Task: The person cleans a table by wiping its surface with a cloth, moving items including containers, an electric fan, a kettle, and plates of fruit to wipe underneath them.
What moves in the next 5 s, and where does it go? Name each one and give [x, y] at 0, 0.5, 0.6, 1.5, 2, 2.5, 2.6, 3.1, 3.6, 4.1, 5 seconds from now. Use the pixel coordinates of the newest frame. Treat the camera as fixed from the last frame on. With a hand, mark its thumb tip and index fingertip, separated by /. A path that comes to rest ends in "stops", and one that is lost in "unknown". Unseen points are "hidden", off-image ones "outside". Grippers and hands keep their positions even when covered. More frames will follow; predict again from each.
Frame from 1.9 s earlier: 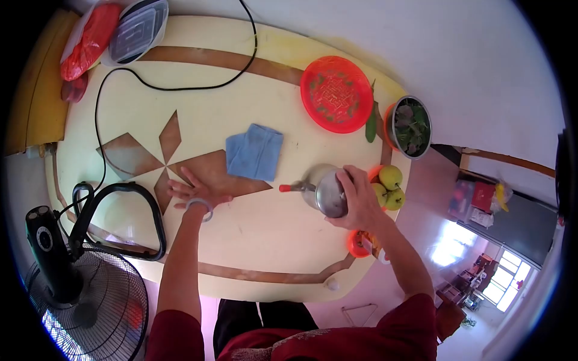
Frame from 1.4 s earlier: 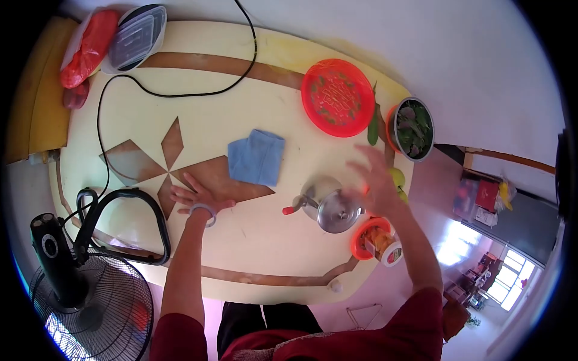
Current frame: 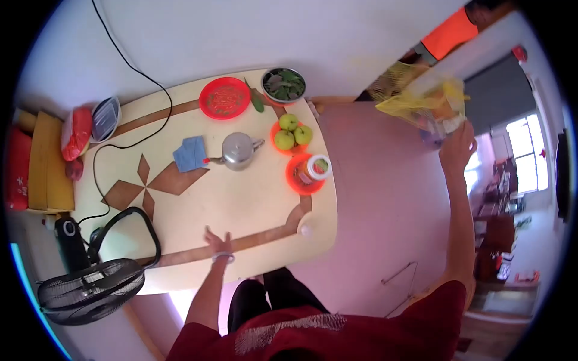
yellow mesh bag: [423, 97] [405, 295] [393, 299] [417, 275] [409, 297] [405, 277] stops
left hand: [229, 233]/[205, 226] [259, 232]/[262, 214] [273, 263]/[273, 253] [277, 302]/[268, 297] [267, 305]/[253, 298] [256, 315]/[243, 307] [259, 321]/[246, 315] [264, 329]/[250, 323] [270, 327]/[256, 322] [272, 330]/[257, 324] [273, 333]/[257, 326]
right hand: [449, 137]/[465, 120] [404, 297]/[407, 298] [399, 297]/[401, 297] [414, 282]/[415, 280] [406, 298]/[407, 298] [406, 284]/[409, 286] [402, 286]/[405, 288] [401, 281]/[405, 282] stops

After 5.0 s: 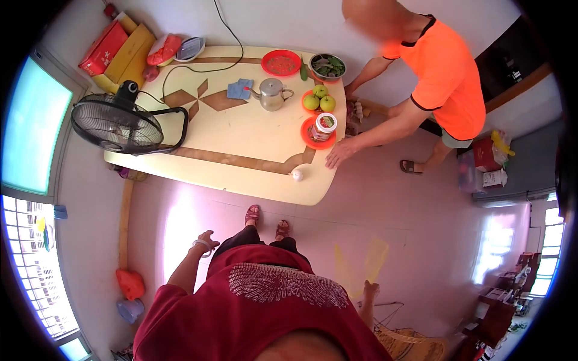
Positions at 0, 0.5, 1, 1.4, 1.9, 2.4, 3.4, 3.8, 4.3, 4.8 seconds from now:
yellow mesh bag: [365, 268] [362, 272] [362, 269] [362, 270] [362, 269] [363, 269] [359, 267] [361, 264] [363, 272] [420, 346]
left hand: [218, 244]/[211, 232] [217, 247]/[210, 235] [219, 248]/[210, 235] [219, 248]/[211, 235] [217, 247]/[210, 233] [218, 244]/[212, 230] [219, 243]/[212, 229] [223, 244]/[217, 231] [220, 237]/[214, 227] [229, 208]/[225, 198]
right hand: [366, 281]/[370, 286] [363, 283]/[368, 288] [365, 281]/[370, 286] [364, 282]/[368, 287] [365, 280]/[370, 286] [369, 278]/[372, 283] [363, 279]/[369, 283] [366, 277]/[371, 281] [374, 284]/[377, 288] [416, 323]/[415, 325]

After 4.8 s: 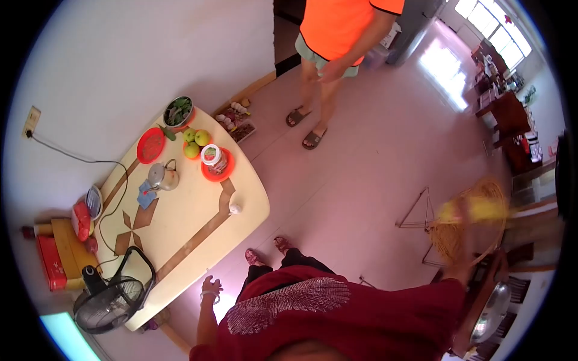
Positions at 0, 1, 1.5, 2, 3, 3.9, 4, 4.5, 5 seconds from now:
yellow mesh bag: [470, 211] [308, 205] [267, 238] [279, 250] [243, 268] [247, 271] [251, 269] [252, 232] [250, 233]
left hand: [218, 281]/[211, 276] [240, 284]/[224, 274] [270, 256]/[266, 248] [263, 268]/[254, 269] [189, 263]/[184, 267] [184, 282]/[180, 286] [190, 283]/[187, 287] [231, 261]/[228, 262] [261, 259]/[257, 252]
right hand: [445, 201]/[446, 203] [311, 223]/[316, 220] [290, 239]/[293, 234] [294, 233]/[295, 228] [312, 243]/[310, 242] [325, 254]/[321, 249] [321, 257]/[322, 255] [290, 214]/[287, 224] [263, 236]/[258, 242]

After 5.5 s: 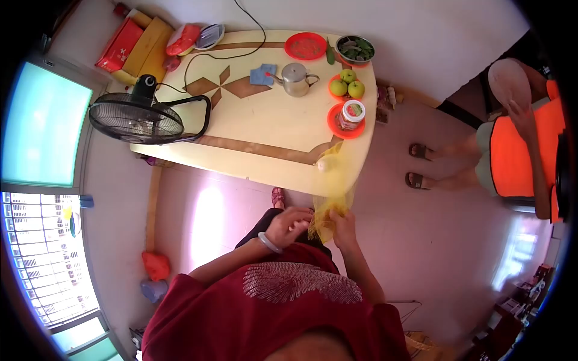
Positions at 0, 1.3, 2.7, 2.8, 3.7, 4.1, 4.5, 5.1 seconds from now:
steel kettle with red spout cap: [295, 79] [294, 78] [249, 114] stops
yellow mesh bag: [331, 194] [223, 130] [230, 110] [231, 113] [213, 114] [207, 135] [212, 140] [217, 138]
red patterned plastic plate: [305, 46] [305, 46] [306, 48] [307, 49] [327, 61] [304, 125] [297, 143] [291, 164]
left hand: [305, 225]/[310, 213] [216, 144]/[217, 147] [224, 118]/[219, 125] [224, 120]/[221, 127] [213, 126]/[210, 132] [210, 151]/[206, 158] [213, 159]/[210, 165] [216, 158]/[216, 165]
right hand: [331, 211]/[330, 206] [315, 85]/[316, 81] [307, 54]/[306, 58] [309, 54]/[308, 57] [298, 65]/[288, 65] [292, 138]/[283, 146] [301, 152]/[298, 159] [305, 146]/[307, 147]

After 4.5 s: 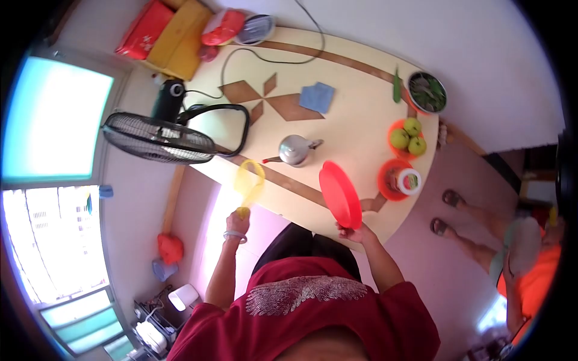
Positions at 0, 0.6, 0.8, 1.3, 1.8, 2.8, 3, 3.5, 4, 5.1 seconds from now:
steel kettle with red spout cap: [295, 151] [295, 151] [295, 151] [295, 151] [295, 151] [295, 151] [295, 151] [295, 151] [297, 153] [227, 73]
yellow mesh bag: [248, 185] [257, 183] [254, 185] [257, 185] [256, 189] [241, 189] [243, 192] [250, 178] [259, 178] [254, 132]
red patterned plastic plate: [340, 194] [330, 213] [329, 207] [331, 197] [359, 170] [234, 76] stops
left hand: [248, 210]/[244, 212] [252, 209]/[251, 212] [250, 210]/[249, 214] [257, 210]/[254, 215] [253, 211]/[249, 215] [222, 209]/[222, 209] [221, 209]/[222, 213] [236, 192]/[235, 194] [242, 186]/[240, 189] [247, 137]/[248, 133]
right hand: [344, 217]/[338, 222] [349, 211]/[351, 209] [351, 209]/[353, 205] [357, 207]/[358, 201] [375, 187]/[381, 180] [235, 96]/[239, 102] [265, 122]/[266, 120] [332, 145]/[332, 141] [317, 146]/[316, 144] [290, 82]/[290, 79]

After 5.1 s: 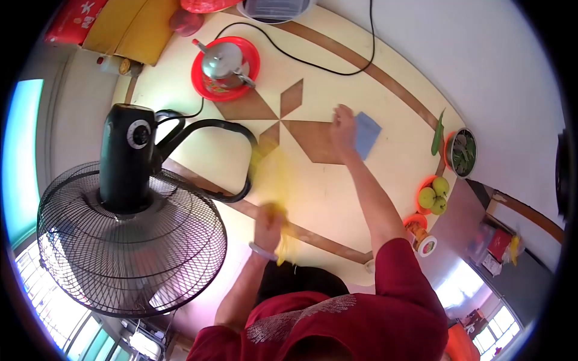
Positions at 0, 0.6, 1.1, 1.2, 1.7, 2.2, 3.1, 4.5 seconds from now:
yellow mesh bag: [274, 185] [254, 122] [249, 106] stops
blue cleaning cloth: [364, 134] [348, 126] [344, 78] [378, 86] [303, 62] [365, 40] [360, 40] [402, 161]
black power cord: [307, 63] [307, 63] [307, 63] [330, 58] [323, 65] [352, 25] [319, 88] [328, 86]
left hand: [279, 215]/[277, 205] [312, 173]/[292, 161] [312, 119]/[286, 108] [310, 113]/[283, 101] [319, 131]/[284, 98] [317, 133]/[282, 102] [318, 132]/[283, 103] [313, 133]/[286, 99]
right hand: [335, 115]/[335, 109] [332, 133]/[338, 120] [332, 90]/[333, 73] [365, 89]/[372, 75] [292, 79]/[288, 66] [354, 45]/[358, 33] [347, 44]/[348, 33] [392, 161]/[400, 153]

